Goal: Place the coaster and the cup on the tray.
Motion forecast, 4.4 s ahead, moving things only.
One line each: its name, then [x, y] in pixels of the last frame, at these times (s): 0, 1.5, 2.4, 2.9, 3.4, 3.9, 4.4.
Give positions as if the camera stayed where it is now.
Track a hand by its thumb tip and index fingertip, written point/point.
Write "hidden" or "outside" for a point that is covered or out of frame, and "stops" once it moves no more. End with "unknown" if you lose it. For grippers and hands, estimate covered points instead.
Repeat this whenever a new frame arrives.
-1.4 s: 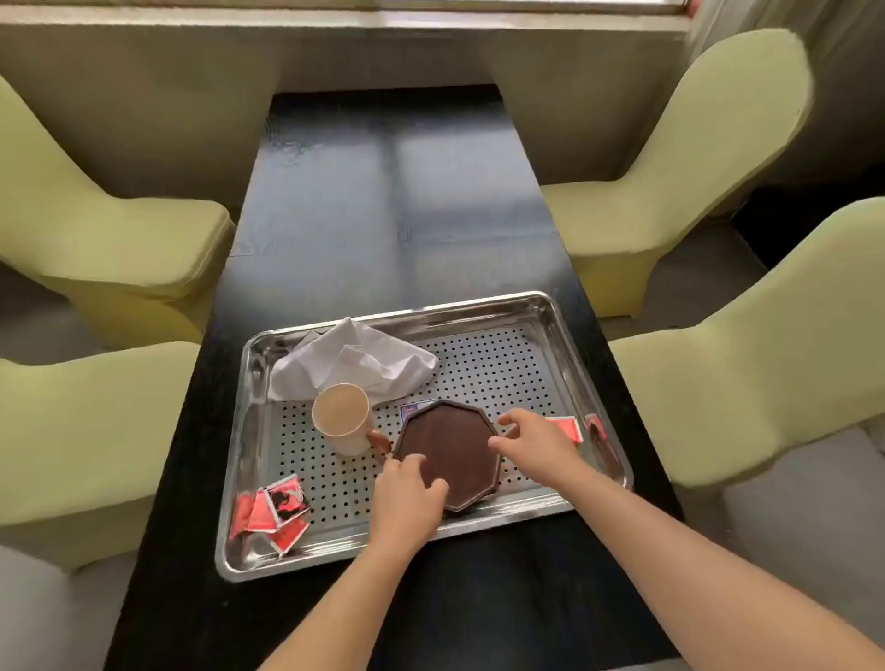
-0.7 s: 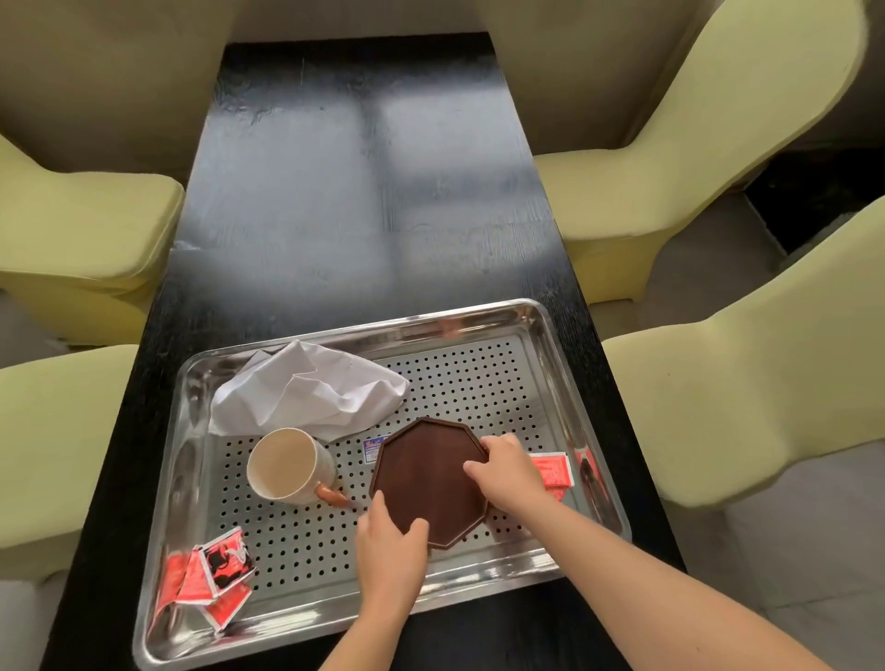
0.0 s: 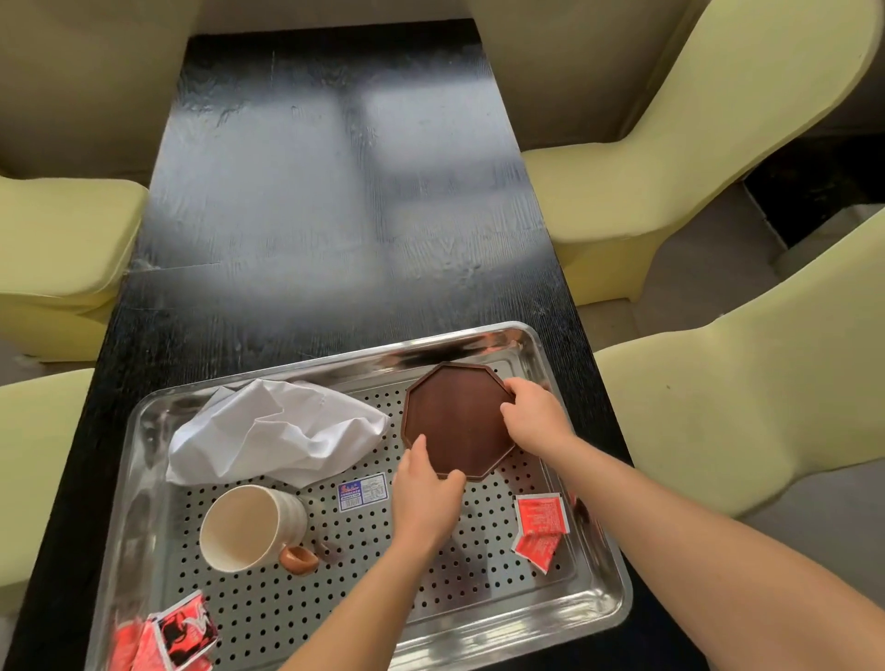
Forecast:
cream cup with brown handle: [252, 527] [252, 527] [333, 480] [436, 396] [464, 397] stops
left hand: [453, 471]/[420, 432] [305, 651]/[311, 615] [316, 632]/[297, 593] [333, 617]/[299, 568] [334, 614]/[299, 571] [315, 621]/[295, 580] [307, 611]/[291, 570]
right hand: [508, 401]/[502, 388] [323, 572]/[334, 526] [364, 524]/[374, 540] [452, 436]/[454, 454] [475, 438]/[477, 452] [436, 464]/[438, 463] [308, 473]/[322, 419]

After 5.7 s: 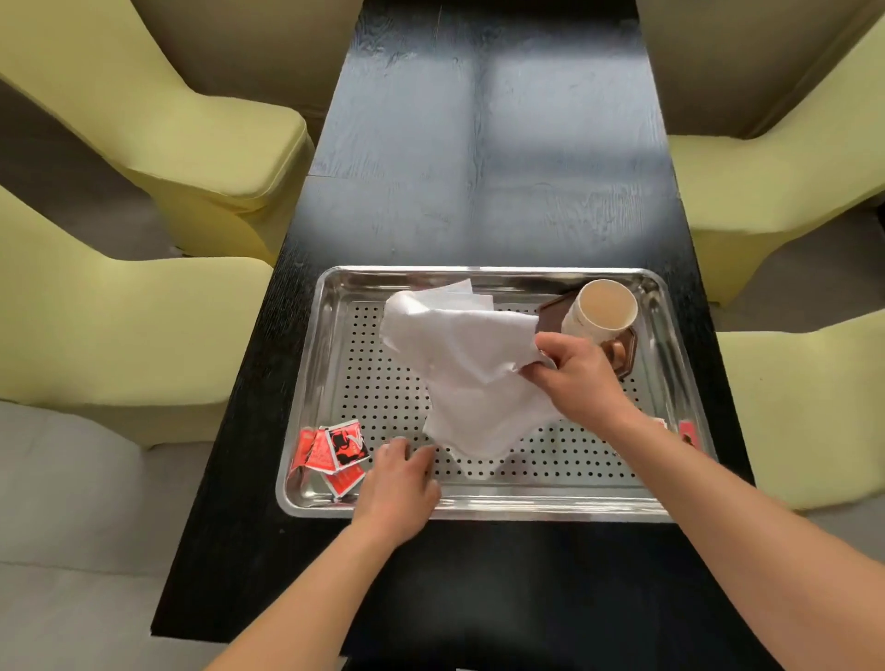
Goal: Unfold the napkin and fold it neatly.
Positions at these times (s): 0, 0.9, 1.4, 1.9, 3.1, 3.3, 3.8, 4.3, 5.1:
white cloth napkin: [470, 367] [545, 582] [559, 568] [559, 568] [559, 568] [559, 568] [559, 568] [559, 568] [548, 552]
perforated steel tray: [492, 387] [492, 387] [492, 387] [499, 390] [493, 299] [492, 274] [491, 245] stops
left hand: [435, 477]/[436, 447] [434, 527]/[438, 489] [433, 537]/[432, 495] [412, 514]/[406, 511] [408, 399]/[402, 399] [409, 370]/[404, 370] [412, 333]/[410, 334] [464, 445]/[465, 430] [481, 503]/[483, 505]
right hand: [514, 361]/[511, 367] [601, 572]/[591, 566] [620, 547]/[609, 513] [607, 516]/[599, 515] [587, 409]/[582, 407] [583, 381]/[577, 377] [578, 343]/[573, 341] [592, 448]/[584, 439] [603, 496]/[611, 503]

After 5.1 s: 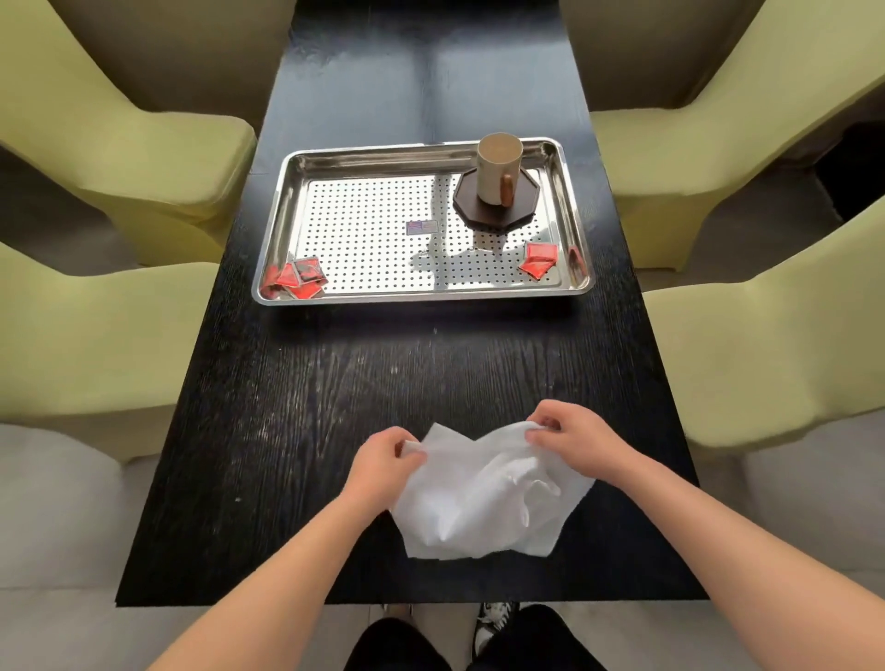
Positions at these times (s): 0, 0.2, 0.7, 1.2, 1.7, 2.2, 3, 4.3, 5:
white cloth napkin: [487, 491] [467, 442] [443, 439] [480, 435] [422, 352] [392, 400] [389, 409] [429, 433] [447, 441]
left hand: [419, 452]/[421, 453] [355, 408]/[357, 406] [321, 395]/[326, 392] [389, 374]/[406, 383] [233, 373]/[248, 374] [213, 423]/[230, 421] [265, 466]/[261, 457] [282, 492]/[261, 492] [332, 402]/[311, 381]
right hand: [528, 431]/[536, 437] [537, 376]/[545, 389] [491, 405]/[492, 397] [397, 387]/[415, 400] [527, 251]/[519, 264] [425, 305]/[436, 289] [522, 374]/[520, 384] [542, 448]/[542, 449] [562, 398]/[565, 409]

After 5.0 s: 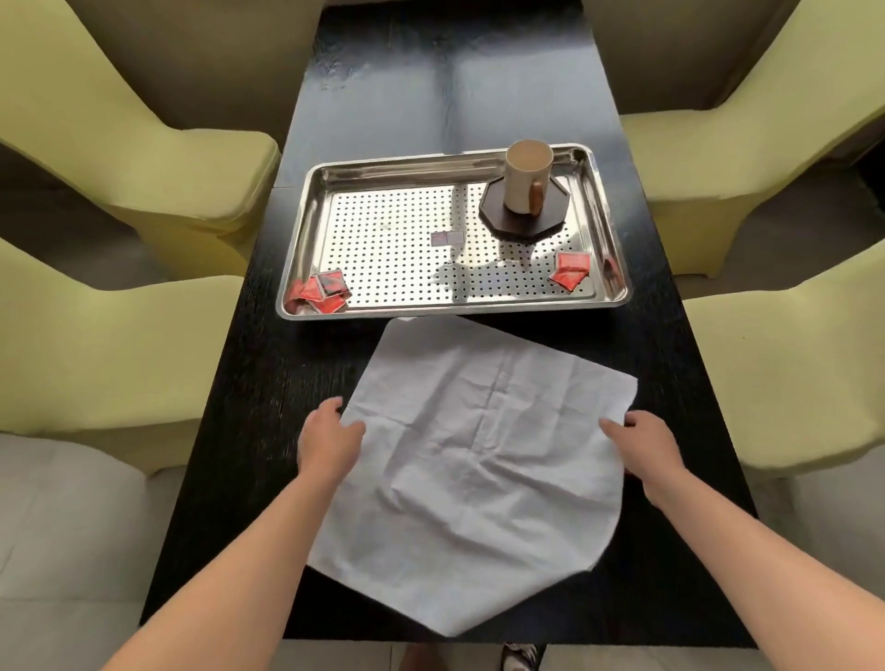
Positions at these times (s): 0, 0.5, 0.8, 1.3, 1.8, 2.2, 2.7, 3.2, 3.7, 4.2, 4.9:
white cloth napkin: [477, 463] [478, 465] [452, 478] [447, 487] [443, 478] [439, 477] [438, 479] [453, 489] [453, 490] [451, 495] [447, 500]
left hand: [357, 422]/[335, 400] [384, 364]/[371, 360] [326, 414]/[312, 410] [377, 441]/[366, 408] [431, 487]/[402, 436] [431, 488]/[404, 435] [430, 487]/[403, 436] [414, 489]/[389, 447] [381, 574]/[356, 528] [328, 618]/[302, 603] [303, 626]/[296, 601]
right hand: [602, 418]/[605, 430] [603, 364]/[601, 383] [558, 336]/[559, 351] [573, 437]/[572, 440] [576, 523]/[566, 511] [578, 524]/[567, 510] [539, 515]/[534, 503] [618, 558]/[630, 549] [605, 569]/[605, 557] [625, 615]/[643, 631] [625, 634]/[614, 623]

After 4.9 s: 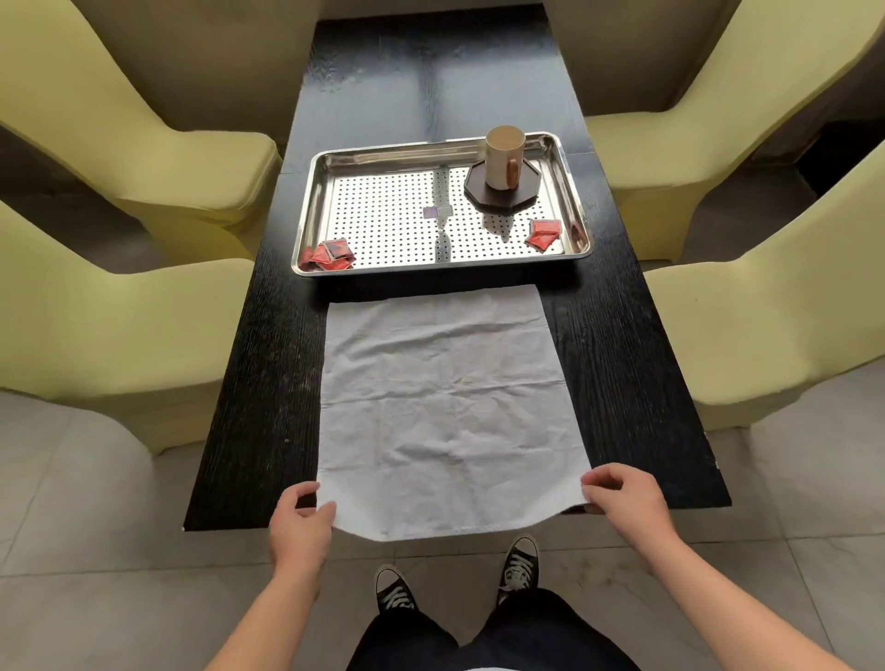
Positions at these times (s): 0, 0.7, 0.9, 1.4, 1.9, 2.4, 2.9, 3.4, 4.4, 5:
white cloth napkin: [445, 407] [442, 388] [439, 384] [423, 398] [433, 378] [435, 361] [435, 368] [431, 364] stops
left hand: [329, 506]/[322, 488] [318, 457]/[321, 450] [315, 451]/[319, 443] [300, 449]/[305, 445] [296, 380]/[292, 377] [313, 326]/[310, 324] [317, 322]/[307, 321] [398, 353]/[381, 325] [334, 409]/[306, 418] [320, 405]/[321, 405]
right hand: [590, 496]/[581, 486] [587, 445]/[585, 437] [596, 447]/[591, 435] [601, 434]/[597, 431] [544, 326]/[544, 319] [531, 296]/[531, 293] [520, 292]/[524, 285] [400, 367]/[404, 339] [509, 376]/[522, 352] [509, 380]/[519, 348]

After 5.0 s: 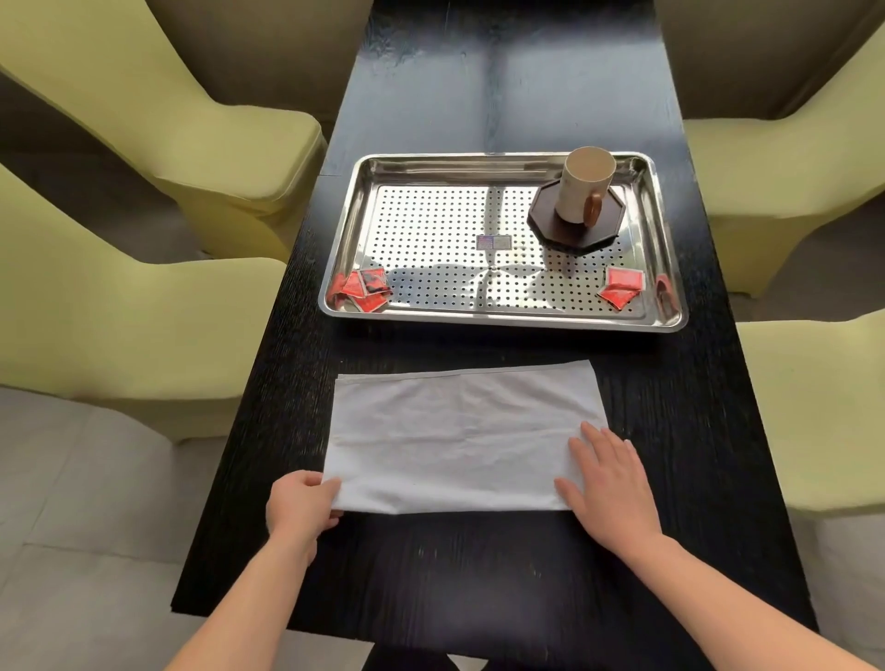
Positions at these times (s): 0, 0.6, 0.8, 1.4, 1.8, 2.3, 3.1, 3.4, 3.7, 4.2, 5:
white cloth napkin: [463, 439] [508, 433] [533, 428] [530, 428] [531, 435] [531, 436] [535, 440] [535, 440] [538, 442] [534, 483] [527, 459]
left hand: [333, 483]/[334, 485] [445, 418]/[447, 419] [535, 425]/[534, 419] [598, 443]/[601, 443] [620, 461]/[629, 451] [570, 486]/[568, 469] [476, 497]/[471, 476] [472, 503]/[464, 472] [469, 503]/[470, 487] [441, 553]/[464, 524] [468, 479]/[475, 473]
right hand: [560, 480]/[575, 437] [574, 426]/[567, 423] [567, 387]/[551, 412] [580, 384]/[580, 358] [602, 400]/[591, 369] [610, 421]/[608, 390] [614, 479]/[624, 470] [614, 483]/[623, 481] [615, 496]/[626, 471] [645, 562]/[614, 532] [601, 444]/[596, 451]

